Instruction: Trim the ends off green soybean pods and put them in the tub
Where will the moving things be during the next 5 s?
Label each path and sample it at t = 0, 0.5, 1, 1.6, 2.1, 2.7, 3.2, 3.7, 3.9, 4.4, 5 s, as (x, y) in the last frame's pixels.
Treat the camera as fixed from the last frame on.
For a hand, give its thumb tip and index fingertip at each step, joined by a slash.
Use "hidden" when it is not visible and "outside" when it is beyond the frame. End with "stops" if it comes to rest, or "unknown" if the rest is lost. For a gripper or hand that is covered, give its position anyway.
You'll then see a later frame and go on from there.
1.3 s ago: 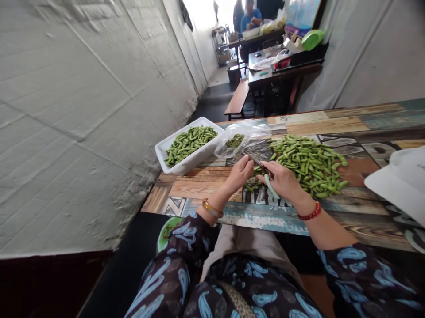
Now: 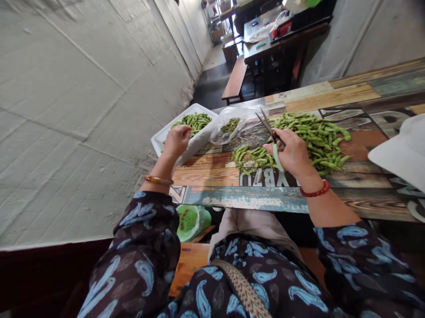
scissors with pale green handles: (274, 140) (270, 140) (277, 142) (280, 166) (261, 173) (250, 184) (249, 186) (255, 182) (262, 186) (253, 195) (249, 200)
handful of green soybean pods: hidden hidden (222, 154) (225, 158) (230, 162) (227, 171) (230, 175) (227, 174) (226, 174) (222, 177) (220, 191)
left hand: (189, 133)/(192, 131) (207, 150)/(211, 151) (223, 148)/(222, 149) (240, 152)/(239, 152) (232, 167)/(235, 164) (233, 174)/(233, 178) (236, 176)/(235, 180) (229, 174)/(229, 173) (226, 175)/(227, 173) (223, 179)/(223, 176) (229, 189)/(232, 190)
right hand: (264, 145)/(268, 132) (263, 146)/(265, 134) (263, 143)/(265, 130) (268, 170)/(267, 153) (248, 180)/(248, 163) (238, 196)/(240, 180) (237, 195)/(246, 193) (249, 187)/(250, 179) (256, 192)/(255, 182) (245, 206)/(248, 192) (246, 212)/(246, 189)

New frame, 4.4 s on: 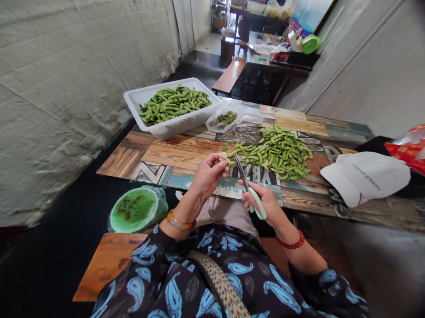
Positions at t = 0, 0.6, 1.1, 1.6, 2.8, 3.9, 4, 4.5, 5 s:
scissors with pale green handles: (247, 185) (245, 189) (250, 187) (249, 190) (260, 173) (259, 142) (257, 143) (256, 144) (261, 143)
handful of green soybean pods: (226, 161) (221, 175) (222, 178) (223, 177) (231, 152) (237, 131) stops
left hand: (231, 163)/(225, 161) (235, 173)/(232, 176) (235, 178)/(235, 176) (236, 178)/(234, 184) (235, 153)/(232, 153) (250, 134)/(246, 135) (250, 135)/(247, 136) (251, 137)/(248, 140) (248, 135)/(243, 135)
right hand: (242, 193)/(238, 182) (240, 199)/(242, 178) (246, 202)/(249, 177) (245, 206)/(245, 181) (257, 183)/(261, 169) (255, 153)/(257, 136) (253, 154)/(255, 137) (253, 155)/(253, 143) (256, 150)/(256, 139)

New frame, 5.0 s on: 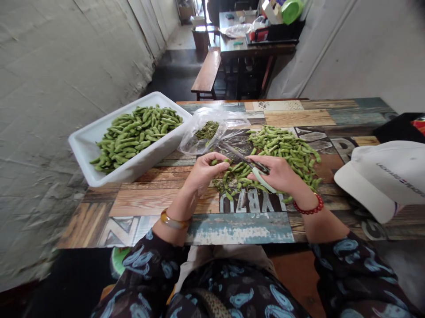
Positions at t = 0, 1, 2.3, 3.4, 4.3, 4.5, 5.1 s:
scissors with pale green handles: (252, 166) (243, 166) (252, 159) (248, 165) (250, 163) (246, 165) (244, 167)
left hand: (232, 164)/(226, 162) (230, 159)/(226, 160) (227, 162)/(227, 163) (225, 155)/(226, 161) (229, 160)/(223, 159) stops

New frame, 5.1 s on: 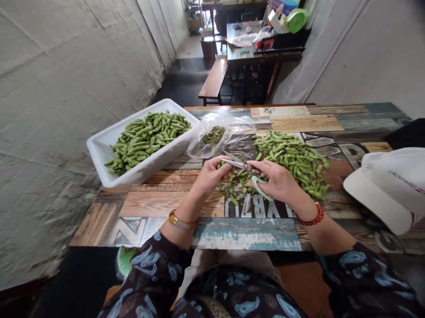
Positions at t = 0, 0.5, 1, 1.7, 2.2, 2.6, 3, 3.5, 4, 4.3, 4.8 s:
scissors with pale green handles: (250, 171) (250, 173) (255, 169) (251, 170) (252, 170) (257, 165) (256, 167) (253, 168) (249, 173) (249, 174) (252, 170)
left hand: (234, 164)/(233, 163) (238, 167)/(238, 168) (233, 161)/(232, 161) (233, 161)/(227, 164) (231, 160)/(226, 162) (225, 157)/(221, 161) (235, 180)/(233, 180) (234, 163)/(227, 163) (237, 169)/(233, 166) (238, 168)/(234, 166) (234, 164)/(229, 165)

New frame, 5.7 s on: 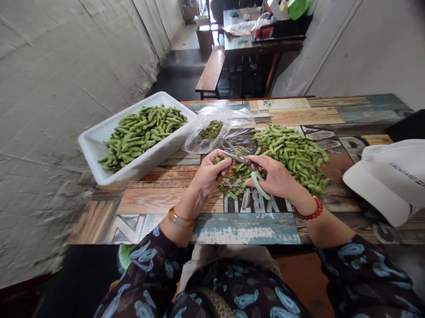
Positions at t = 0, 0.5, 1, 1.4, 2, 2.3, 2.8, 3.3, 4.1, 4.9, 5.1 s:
scissors with pale green handles: (250, 166) (251, 167) (251, 167) (258, 159) (258, 159) (258, 157) (254, 165) (251, 166) (250, 168) (253, 162) (250, 165)
left hand: (235, 160)/(228, 161) (232, 159)/(225, 159) (228, 155)/(222, 156) (239, 159)/(235, 162) (238, 173)/(238, 170) (236, 174)/(235, 173) (235, 160)/(233, 159) (237, 162)/(237, 162) (236, 163)/(235, 166) (227, 155)/(221, 156) (230, 156)/(223, 157)
right hand: (245, 181)/(244, 160) (248, 179)/(245, 161) (248, 177)/(244, 162) (252, 170)/(251, 153) (253, 168)/(251, 152) (253, 168)/(252, 152) (248, 176)/(247, 158) (246, 181)/(245, 160) (248, 182)/(244, 164) (248, 178)/(246, 158) (246, 180)/(245, 160)

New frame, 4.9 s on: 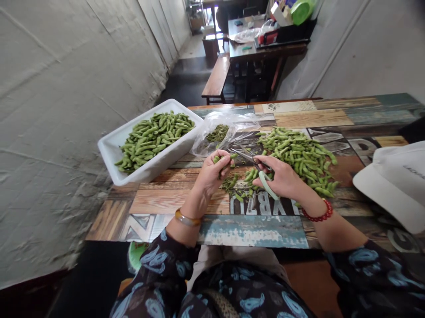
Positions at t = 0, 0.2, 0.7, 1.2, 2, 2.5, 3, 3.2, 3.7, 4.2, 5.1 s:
scissors with pale green handles: (258, 164) (256, 167) (256, 167) (257, 166) (264, 157) (264, 158) (268, 154) (266, 156) (260, 163) (261, 162) (254, 167)
handful of green soybean pods: (218, 159) (220, 160) (224, 162) (225, 164) (156, 133) hidden hidden hidden hidden hidden hidden
single green soybean pod: hidden hidden hidden hidden hidden hidden (244, 159) (249, 155) (236, 158) (234, 156) (235, 163)
left hand: (233, 157)/(227, 158) (235, 158)/(229, 159) (238, 160)/(232, 162) (231, 154)/(225, 157) (169, 134)/(166, 124) (236, 183)/(235, 184) (251, 165)/(242, 166) (255, 161)/(250, 157) (245, 162)/(241, 160) (242, 158)/(243, 157) (246, 162)/(245, 165)
right hand: (253, 180)/(252, 161) (252, 182)/(250, 162) (252, 182)/(250, 164) (254, 178)/(251, 162) (260, 169)/(260, 152) (260, 169)/(260, 153) (263, 163)/(263, 148) (260, 168)/(260, 150) (257, 177)/(254, 159) (257, 174)/(256, 157) (252, 183)/(250, 162)

